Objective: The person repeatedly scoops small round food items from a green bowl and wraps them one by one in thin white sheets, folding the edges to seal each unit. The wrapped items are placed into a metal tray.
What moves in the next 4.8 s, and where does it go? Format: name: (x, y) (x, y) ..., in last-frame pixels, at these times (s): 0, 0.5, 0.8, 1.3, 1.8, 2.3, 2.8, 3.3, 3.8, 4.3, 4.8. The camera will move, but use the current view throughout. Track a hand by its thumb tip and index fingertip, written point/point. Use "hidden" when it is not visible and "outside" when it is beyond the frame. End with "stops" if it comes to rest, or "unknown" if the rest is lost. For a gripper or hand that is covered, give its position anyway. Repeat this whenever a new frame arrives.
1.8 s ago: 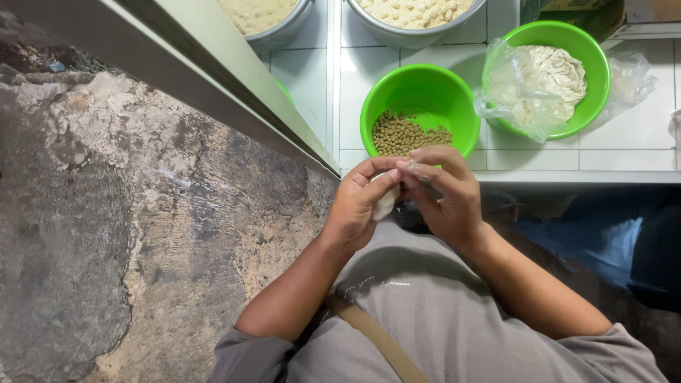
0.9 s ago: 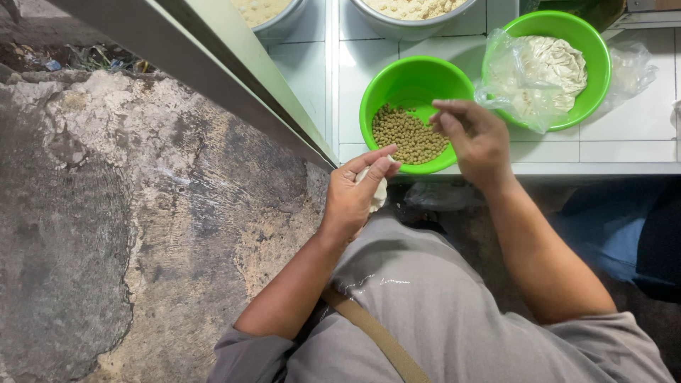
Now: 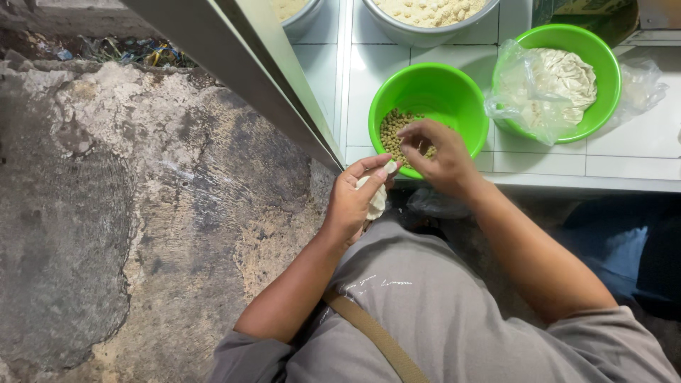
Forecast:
lump of white dough: (375, 199) (395, 203) (397, 203) (396, 200) (405, 211) (403, 178) (398, 194) (397, 200) (384, 189) (379, 199) (390, 196)
left hand: (386, 171)/(392, 156) (405, 171)/(407, 162) (410, 172)/(416, 166) (399, 160)/(404, 151) (412, 170)/(437, 173) (395, 161)/(411, 150) (406, 163)/(422, 165) (411, 170)/(415, 170) (399, 170)/(406, 153) (397, 181)/(402, 171) (405, 168)/(412, 151)
right hand: (405, 151)/(405, 138) (414, 178)/(422, 163) (420, 183)/(423, 168) (423, 187)/(412, 179) (465, 162)/(476, 157) (419, 183)/(407, 169) (422, 177)/(428, 160) (441, 170)/(438, 160) (445, 121)/(441, 116) (405, 151)/(408, 145) (416, 166)/(421, 157)

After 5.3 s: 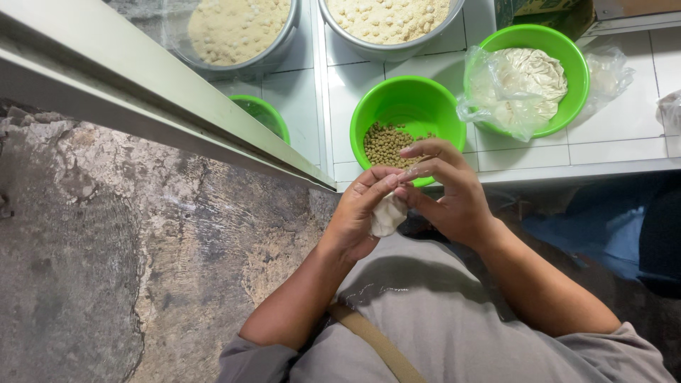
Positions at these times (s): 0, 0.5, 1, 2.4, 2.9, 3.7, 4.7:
lump of white dough: (387, 214) (389, 217) (387, 213) (381, 201) (383, 209) (355, 209) (381, 216)
left hand: (390, 175)/(398, 172) (392, 181)/(402, 164) (398, 193)/(407, 183) (390, 180)/(393, 172) (390, 182)/(401, 170) (370, 187)/(372, 173) (383, 181)/(393, 175)
right hand: (400, 192)/(406, 174) (405, 192)/(406, 177) (413, 176)/(407, 168) (403, 188)/(404, 176) (418, 182)/(412, 170) (394, 160)/(397, 154) (393, 196)/(400, 179)

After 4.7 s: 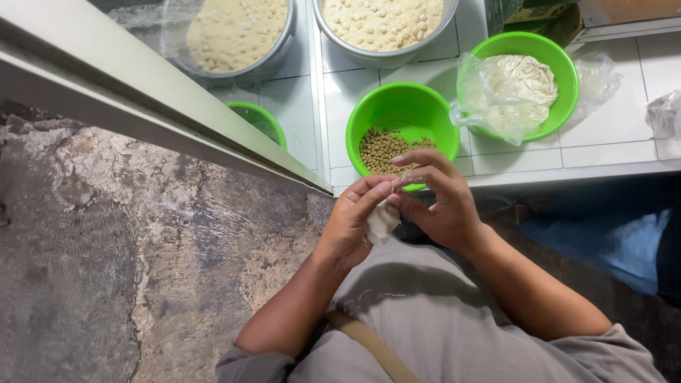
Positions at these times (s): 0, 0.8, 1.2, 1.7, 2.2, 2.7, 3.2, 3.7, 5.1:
lump of white dough: (382, 219) (385, 230) (374, 210) (368, 191) (378, 201) (381, 214) (360, 201) (357, 206) (389, 227)
left hand: (384, 184)/(394, 178) (393, 198)/(407, 183) (395, 201)/(405, 181) (354, 169)/(380, 162) (387, 185)/(389, 178) (388, 192)/(398, 174) (381, 187)/(387, 172) (362, 180)/(362, 160) (392, 193)/(401, 175)
right hand: (394, 200)/(401, 183) (405, 202)/(408, 187) (403, 159)/(392, 166) (397, 190)/(388, 177) (398, 190)/(399, 179) (407, 191)/(405, 182) (398, 164)/(401, 159) (384, 160)/(383, 149) (403, 204)/(404, 188)

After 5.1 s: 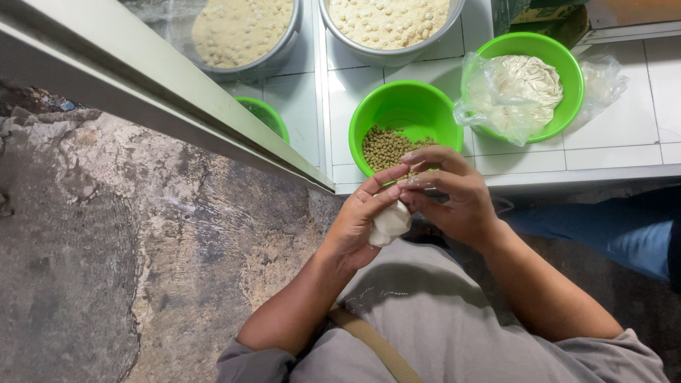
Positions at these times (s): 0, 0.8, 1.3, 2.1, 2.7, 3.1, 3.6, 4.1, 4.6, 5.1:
lump of white dough: (389, 221) (380, 196) (376, 201) (385, 211) (359, 204) (360, 209) (378, 217) (404, 217) (404, 211) (394, 192)
left hand: (393, 187)/(402, 170) (380, 183)/(398, 180) (377, 172)/(399, 174) (392, 185)/(403, 176) (382, 193)/(387, 179) (367, 184)/(371, 164) (390, 191)/(397, 176) (407, 181)/(416, 173) (413, 180)/(416, 162) (427, 177)/(434, 151)
right hand: (404, 198)/(405, 181) (404, 189)/(386, 180) (405, 185)/(405, 168) (425, 185)/(422, 172) (400, 169)/(405, 164) (394, 166)/(395, 158) (402, 185)/(399, 177) (420, 191)/(425, 171) (425, 187)/(425, 172) (427, 117)/(411, 115)

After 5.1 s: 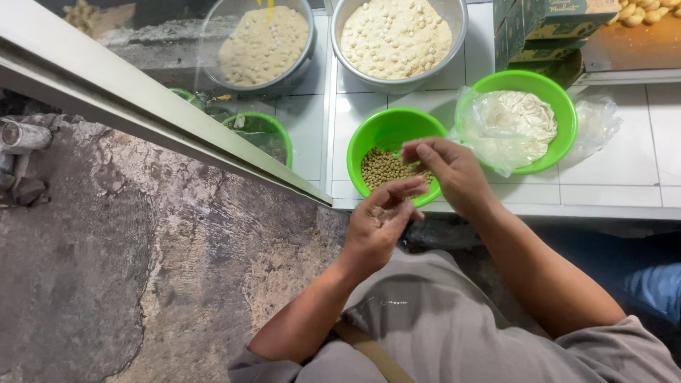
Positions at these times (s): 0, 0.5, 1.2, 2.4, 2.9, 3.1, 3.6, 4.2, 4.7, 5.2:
lump of white dough: (382, 216) (377, 200) (413, 220) (384, 218) (415, 229) (418, 229) (414, 229) (396, 211) (385, 205) (399, 216)
left hand: (412, 204)/(420, 180) (371, 170)/(404, 172) (433, 191)/(431, 193) (390, 190)/(393, 172) (422, 199)/(424, 188) (424, 192)/(434, 189) (421, 198)/(430, 184) (416, 204)/(429, 193) (372, 174)/(408, 178) (409, 195)/(413, 190)
right hand: (417, 147)/(403, 144) (414, 197)/(408, 184) (463, 202)/(462, 190) (413, 175)/(412, 167) (435, 201)/(445, 190) (433, 207)/(439, 192) (435, 206)/(437, 190) (427, 169)/(409, 167) (422, 192)/(417, 179) (425, 201)/(425, 191)

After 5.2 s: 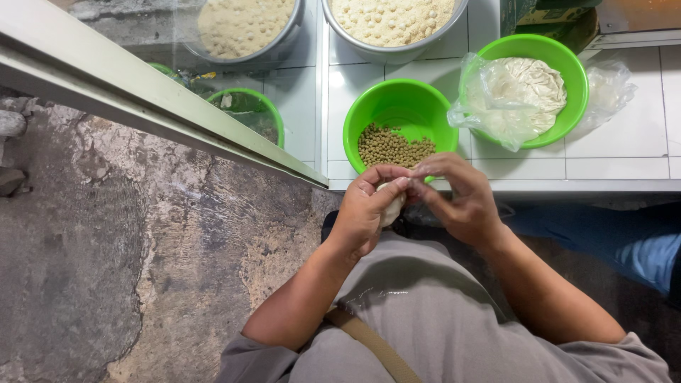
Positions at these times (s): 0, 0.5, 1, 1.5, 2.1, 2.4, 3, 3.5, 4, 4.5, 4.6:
lump of white dough: (389, 205) (369, 204) (350, 207) (366, 214) (390, 216) (389, 219) (391, 223) (382, 192) (376, 210) (371, 218) (367, 219)
left hand: (400, 183)/(404, 177) (377, 177)/(385, 168) (369, 193)/(370, 179) (373, 188)/(378, 171) (394, 184)/(399, 176) (393, 185)/(411, 174) (393, 188)/(414, 174) (368, 169)/(381, 161) (389, 189)/(391, 181) (379, 191)/(385, 178) (379, 192)/(387, 184)
right hand: (416, 190)/(415, 179) (413, 174)/(405, 152) (393, 164)/(395, 157) (385, 185)/(384, 177) (402, 195)/(408, 181) (404, 195)/(407, 177) (419, 131)/(425, 96) (397, 191)/(394, 177) (399, 196)/(398, 183) (403, 189)/(398, 179) (394, 195)/(389, 186)

